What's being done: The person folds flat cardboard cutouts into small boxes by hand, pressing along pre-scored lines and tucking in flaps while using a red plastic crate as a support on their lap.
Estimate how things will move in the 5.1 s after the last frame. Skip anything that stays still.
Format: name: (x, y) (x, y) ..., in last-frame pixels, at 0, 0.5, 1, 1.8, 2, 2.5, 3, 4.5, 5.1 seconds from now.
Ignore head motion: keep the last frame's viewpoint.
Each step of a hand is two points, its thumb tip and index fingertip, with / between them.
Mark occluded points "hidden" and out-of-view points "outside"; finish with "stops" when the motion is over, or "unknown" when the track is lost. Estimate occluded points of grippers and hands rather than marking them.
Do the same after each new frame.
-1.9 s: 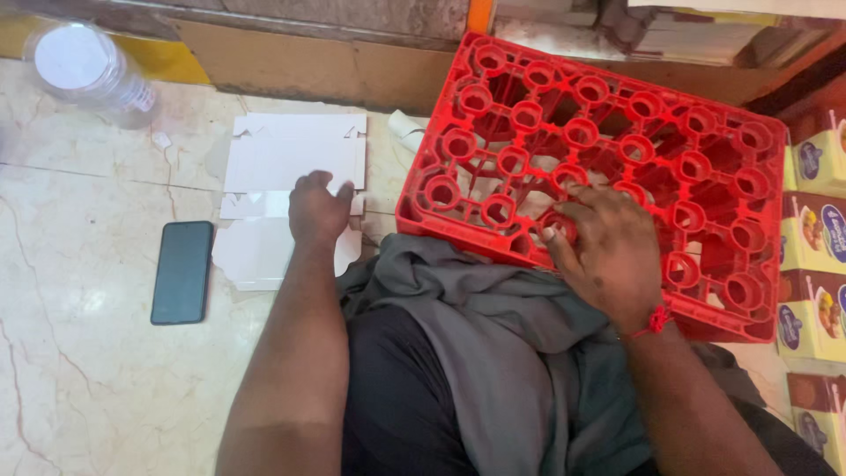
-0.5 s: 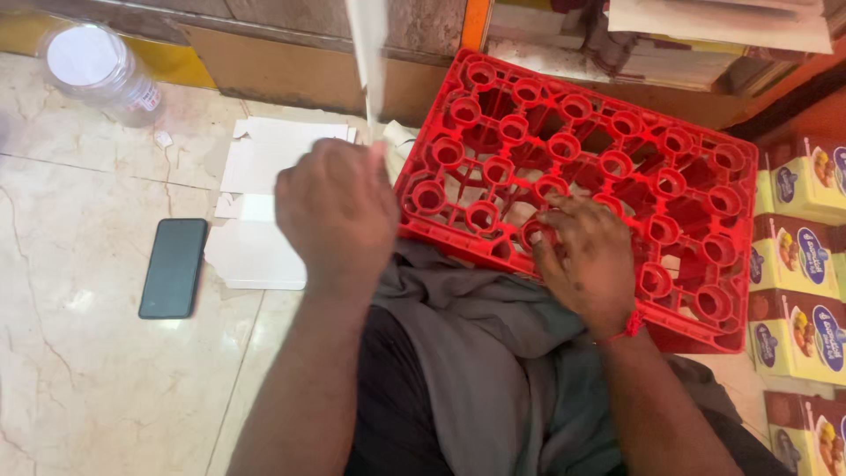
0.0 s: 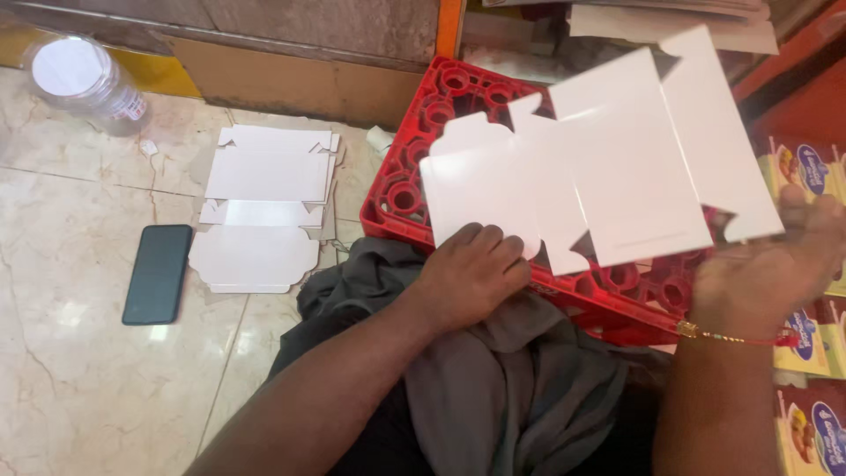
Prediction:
white die-cut cardboard box blank with maroon and yellow print: (601, 172) (604, 213) (606, 227) (601, 223) (605, 223) (612, 222) (609, 221) (587, 210) (586, 212)
left hand: (511, 283)/(510, 273) (509, 273)/(512, 253) (518, 235)/(505, 224) (494, 225)/(478, 188) (486, 227)/(484, 189) (509, 268)/(499, 199) (524, 279)/(511, 227) (534, 297)/(527, 247) (544, 316)/(533, 240)
right hand: (832, 207)/(812, 191) (576, 264)/(580, 228) (546, 250)/(552, 245) (487, 299)/(514, 232) (506, 293)/(520, 229) (525, 304)/(539, 238) (538, 294)/(548, 239) (568, 249)/(597, 219) (543, 306)/(553, 242)

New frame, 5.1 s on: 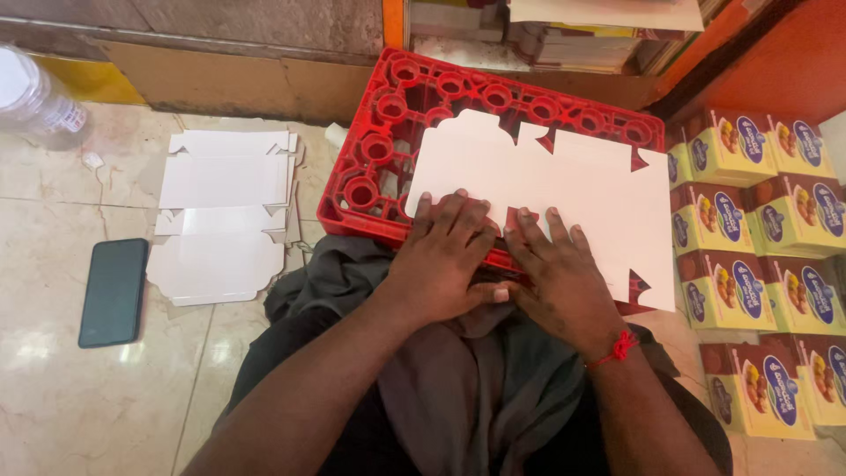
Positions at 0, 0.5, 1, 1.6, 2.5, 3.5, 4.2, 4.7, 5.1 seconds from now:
white die-cut cardboard box blank with maroon and yellow print: (542, 193) (542, 192) (551, 193) (516, 183) (511, 184) (509, 180) (472, 177) (462, 178) (462, 178)
left hand: (507, 298)/(491, 224) (477, 271)/(467, 213) (455, 258)/(438, 209) (505, 290)/(499, 228) (507, 294)/(491, 231) (508, 284)/(500, 225) (528, 291)/(518, 231) (515, 293)/(513, 233) (517, 295)/(513, 234)
right hand: (508, 289)/(512, 225) (507, 283)/(518, 226) (521, 285)/(532, 227) (566, 284)/(559, 248) (521, 265)/(536, 228) (515, 294)/(534, 230) (525, 301)/(558, 228) (582, 272)/(582, 262) (575, 251)/(583, 241)

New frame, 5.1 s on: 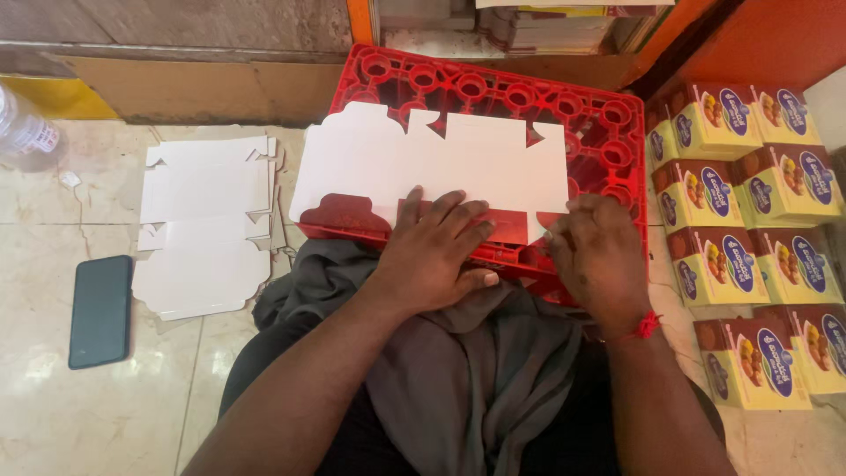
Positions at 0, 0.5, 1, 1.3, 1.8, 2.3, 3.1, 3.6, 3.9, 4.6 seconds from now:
white die-cut cardboard box blank with maroon and yellow print: (434, 169) (428, 169) (457, 163) (461, 158) (535, 289) (469, 230) (427, 176) (423, 175) stops
left hand: (496, 283)/(488, 222) (470, 244)/(473, 229) (476, 244)/(457, 234) (482, 248)/(488, 266) (429, 225)/(426, 218) (320, 161)/(298, 145) (503, 228)/(503, 219) (488, 215)/(491, 188) (478, 228)/(477, 185) (466, 231)/(475, 188)
right hand: (551, 235)/(559, 224) (541, 241)/(532, 240) (498, 264)/(536, 262) (471, 289)/(500, 262) (647, 210)/(660, 215) (573, 255)/(585, 221) (534, 245)/(540, 226) (447, 284)/(494, 213) (464, 285)/(503, 220) (449, 285)/(478, 218)

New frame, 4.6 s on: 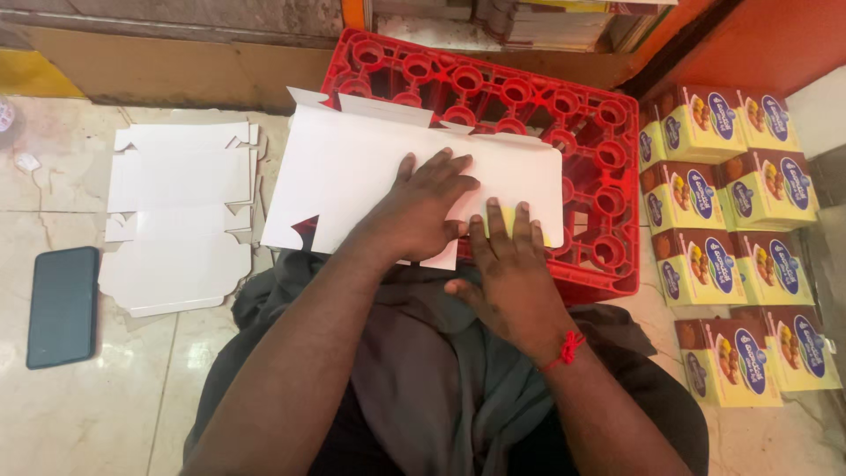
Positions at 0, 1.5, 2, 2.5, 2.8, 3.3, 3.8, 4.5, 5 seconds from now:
white die-cut cardboard box blank with maroon and yellow print: (415, 175) (439, 174) (442, 172) (443, 176) (442, 171) (460, 170) (465, 172) (488, 171) (488, 174)
left hand: (463, 230)/(473, 185) (476, 215)/(454, 183) (468, 217)/(452, 175) (450, 230)/(447, 179) (449, 226)/(444, 169) (417, 261)/(421, 197) (429, 226)/(427, 221) (447, 207)/(420, 161) (414, 216)/(412, 172)
right hand: (446, 286)/(477, 217) (484, 280)/(507, 216) (457, 297)/(482, 217) (455, 290)/(472, 219) (450, 294)/(459, 213) (460, 281)/(472, 213) (468, 281)/(477, 218) (445, 281)/(455, 211) (457, 276)/(466, 216)

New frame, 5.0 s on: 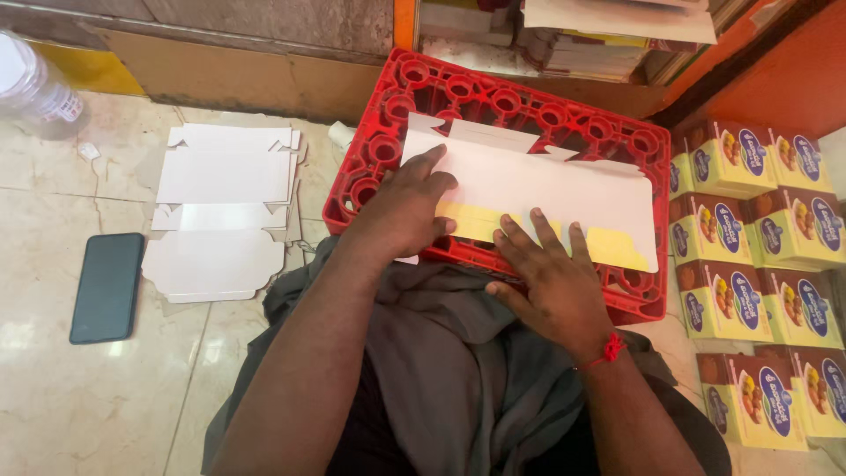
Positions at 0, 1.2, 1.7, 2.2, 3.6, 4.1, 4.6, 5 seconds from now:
white die-cut cardboard box blank with maroon and yellow print: (525, 193) (585, 207) (590, 206) (589, 215) (602, 215) (585, 217) (502, 164) (500, 144)
left hand: (449, 228)/(450, 185) (465, 250)/(466, 227) (475, 204)/(477, 192) (475, 231)/(471, 224) (519, 251)/(492, 244) (491, 205)/(471, 201) (548, 259)/(533, 248) (528, 275)/(522, 267)
right hand: (488, 289)/(500, 232) (487, 285)/(520, 225) (494, 286)/(518, 228) (506, 284)/(523, 236) (547, 260)/(550, 247) (712, 245)/(742, 220) (588, 265)/(596, 247) (559, 274)/(566, 252)

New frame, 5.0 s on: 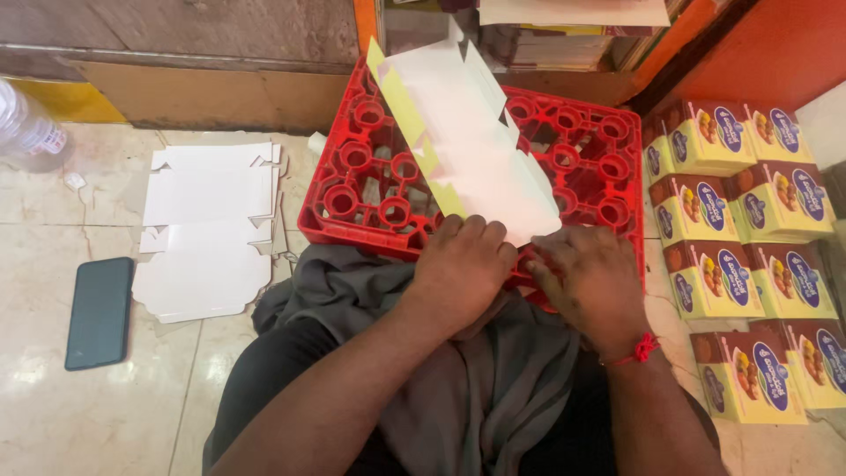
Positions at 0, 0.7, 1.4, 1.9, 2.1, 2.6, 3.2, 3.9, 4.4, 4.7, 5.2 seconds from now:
white die-cut cardboard box blank with maroon and yellow print: (465, 143) (497, 156) (498, 153) (495, 147) (492, 143) (511, 154) (518, 142) (569, 197) (576, 217) (546, 202) (559, 238)
left hand: (502, 268)/(496, 261) (479, 274)/(474, 259) (482, 247)/(466, 228) (474, 246)/(471, 239) (472, 240)/(468, 239) (507, 239)/(499, 221) (560, 289)/(539, 249) (499, 192)/(510, 145) (535, 214)/(563, 183) (550, 233)/(560, 179) (471, 218)/(483, 177)
right hand: (534, 265)/(539, 243) (539, 270)/(543, 247) (529, 250)/(533, 243) (531, 251)/(522, 240) (540, 243)/(524, 235) (588, 226)/(585, 224) (618, 221)/(603, 227) (679, 215)/(722, 205) (567, 219)/(634, 174) (559, 227)/(582, 205) (704, 194)/(677, 199)

